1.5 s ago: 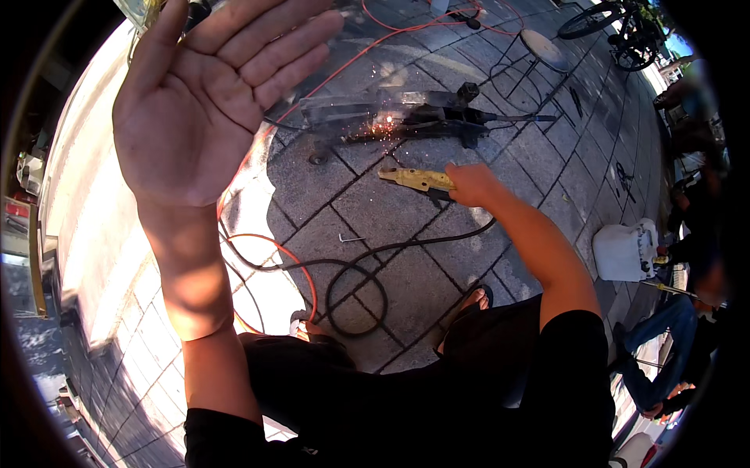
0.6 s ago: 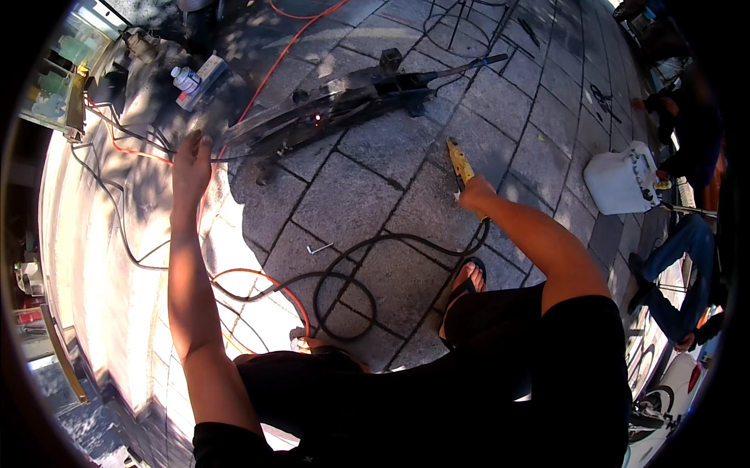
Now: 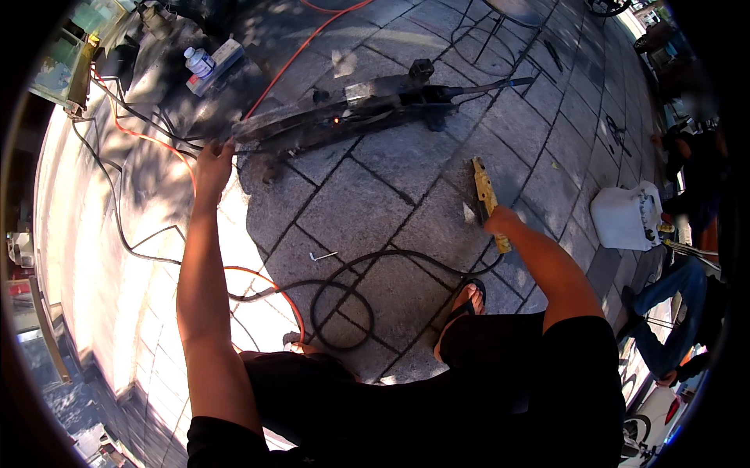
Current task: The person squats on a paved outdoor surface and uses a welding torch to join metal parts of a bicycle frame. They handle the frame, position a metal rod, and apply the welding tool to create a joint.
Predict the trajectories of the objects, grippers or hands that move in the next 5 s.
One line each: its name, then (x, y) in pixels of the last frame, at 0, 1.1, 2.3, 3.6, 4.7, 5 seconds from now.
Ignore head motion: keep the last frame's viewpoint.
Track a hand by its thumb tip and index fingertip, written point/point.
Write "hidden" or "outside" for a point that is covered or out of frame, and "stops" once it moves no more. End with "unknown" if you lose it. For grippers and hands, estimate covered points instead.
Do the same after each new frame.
L-shaped silver metal rod: (323, 256) (323, 256) (328, 228) (334, 184) (326, 139) (329, 133)
left hand: (231, 140)/(220, 141) (233, 153)/(231, 149) (320, 230)/(317, 236) (327, 185)/(323, 173) (320, 147)/(315, 143) (319, 140)/(315, 137)
right hand: (491, 228)/(497, 227) (496, 222)/(515, 214) (498, 204)/(513, 202) (456, 210)/(469, 205) (475, 207)/(487, 205) (479, 208)/(490, 207)

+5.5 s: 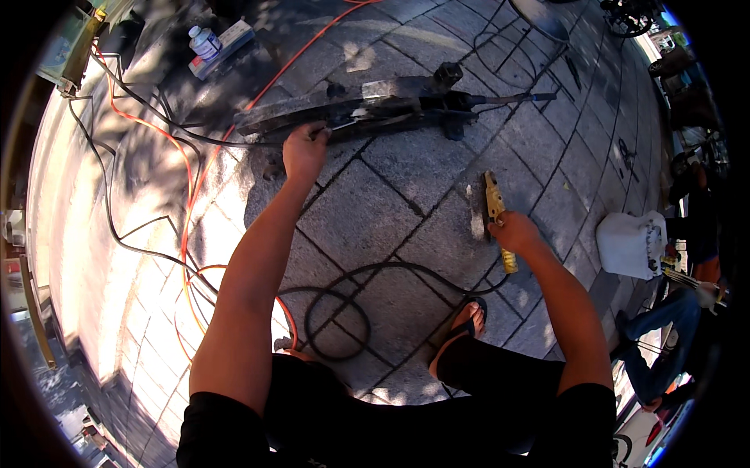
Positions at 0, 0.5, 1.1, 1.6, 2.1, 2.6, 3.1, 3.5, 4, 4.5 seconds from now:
L-shaped silver metal rod: (339, 126) (349, 123) (353, 126) (396, 159) (393, 179) (391, 175) (385, 174) (388, 187) (384, 177) (384, 172)
left hand: (327, 131)/(320, 124) (334, 129)/(328, 124) (340, 132)/(331, 127) (380, 162)/(374, 159) (380, 183)/(374, 175) (376, 183)/(376, 180) (387, 183)/(383, 182) (394, 188)/(390, 179) (364, 175)/(373, 180) (367, 165)/(374, 170)
right hand: (491, 227)/(502, 226) (491, 229)/(501, 225) (473, 217)/(483, 216) (438, 191)/(444, 184) (412, 176)/(415, 190) (409, 172)/(413, 183) (386, 182)/(391, 185) (392, 180)/(393, 181) (399, 177)/(399, 181) (394, 175)/(400, 183)

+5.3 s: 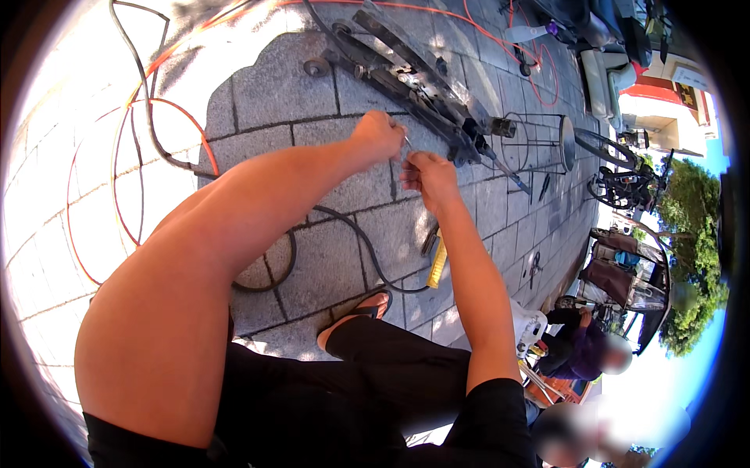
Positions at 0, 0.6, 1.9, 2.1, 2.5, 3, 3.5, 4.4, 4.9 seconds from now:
L-shaped silver metal rod: (408, 140) (412, 115) (416, 94) (420, 98) (422, 97) (383, 117) (351, 146) (348, 165) (348, 165)
left hand: (407, 130)/(402, 139) (414, 120)/(407, 130) (383, 127)/(374, 135) (382, 125)/(374, 134) (380, 128)/(371, 137) (382, 110)/(376, 128) (336, 154)/(323, 150) (383, 295)/(374, 278) (479, 309)/(460, 306)
right hand: (412, 154)/(408, 158) (415, 133)/(411, 142) (425, 107)/(424, 119) (429, 112)/(426, 122) (429, 108)/(428, 118) (385, 119)/(384, 129) (365, 186)/(369, 191) (457, 321)/(449, 331) (548, 424)/(532, 430)

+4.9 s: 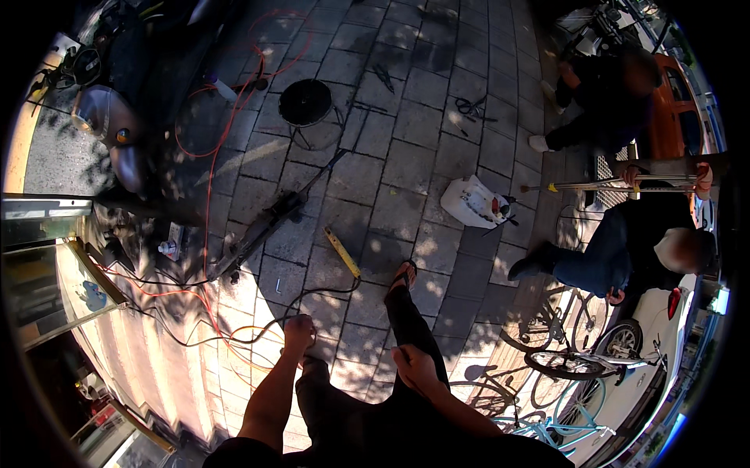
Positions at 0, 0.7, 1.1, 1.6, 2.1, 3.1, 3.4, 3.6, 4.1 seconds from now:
green-handled pliers: (383, 77) (383, 77) (383, 77) (381, 77) (422, 77) (356, 273) (340, 293) (334, 328) (293, 340)
left hand: (308, 319)/(309, 319) (389, 120)/(380, 128) (389, 90)/(377, 94) (390, 90)/(379, 94) (422, 102)/(417, 110) (325, 308)/(332, 301) (299, 322)/(306, 316) (289, 340)/(296, 333) (259, 355)/(265, 352)
right hand: (394, 352)/(399, 355) (484, 209)/(485, 215) (450, 150)/(454, 152) (472, 128)/(476, 132) (463, 116)/(467, 99) (382, 290)/(388, 272) (366, 311)/(371, 297) (353, 349)/(362, 339) (310, 357)/(316, 349)

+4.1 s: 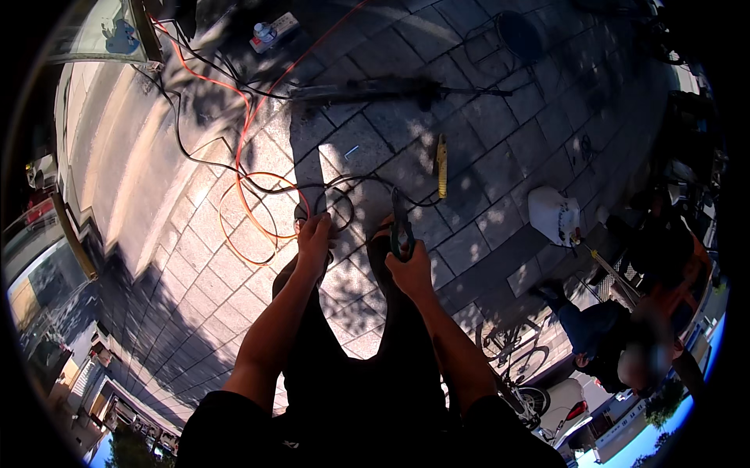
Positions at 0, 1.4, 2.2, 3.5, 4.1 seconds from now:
green-handled pliers: (401, 227) (368, 115) (370, 117) (365, 119) (364, 114)
left hand: (325, 218)/(330, 218) (253, 53)/(262, 46) (255, 54)/(266, 49) (263, 55)/(274, 52) (264, 53)/(277, 48)
right hand: (391, 254)/(404, 250) (353, 129)/(364, 131) stops

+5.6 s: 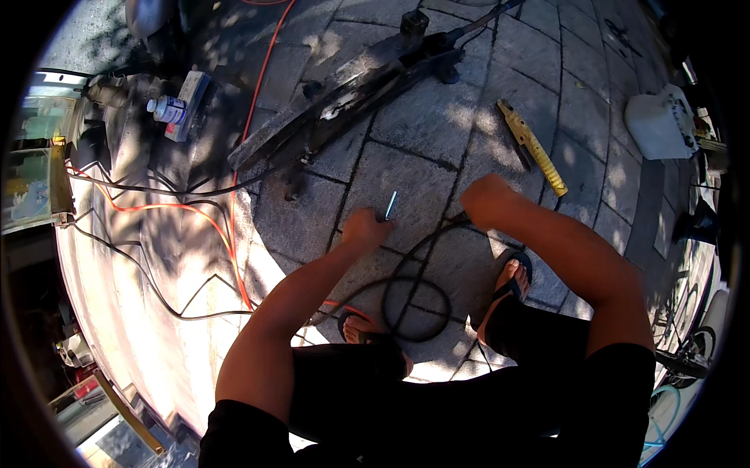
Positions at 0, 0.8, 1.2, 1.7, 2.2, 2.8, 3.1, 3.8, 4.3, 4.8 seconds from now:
L-shaped silver metal rod: (390, 205) (404, 227) (369, 175) (352, 112) (356, 108) (353, 108) (353, 107) (351, 113) (397, 158) (332, 197)
green-handled pliers: (459, 219) (460, 217) (460, 217) (461, 215) (465, 214) (461, 215) (463, 215) (464, 220) (443, 233) (455, 223)
left hand: (391, 223)/(376, 228) (395, 226)/(389, 215) (364, 179)/(367, 184) (341, 125)/(346, 127) (350, 117)/(356, 121) (342, 118)/(350, 123) (342, 118)/(352, 124) (347, 118)/(355, 126) (380, 148)/(382, 159) (322, 183)/(332, 190)
right hand: (487, 222)/(489, 214) (491, 211)/(492, 207) (495, 211)/(500, 209) (494, 211)/(498, 207) (496, 211)/(500, 209) (495, 212)/(500, 211) (495, 215)/(501, 213) (495, 223)/(499, 216) (475, 240)/(475, 236) (498, 61)/(505, 58)

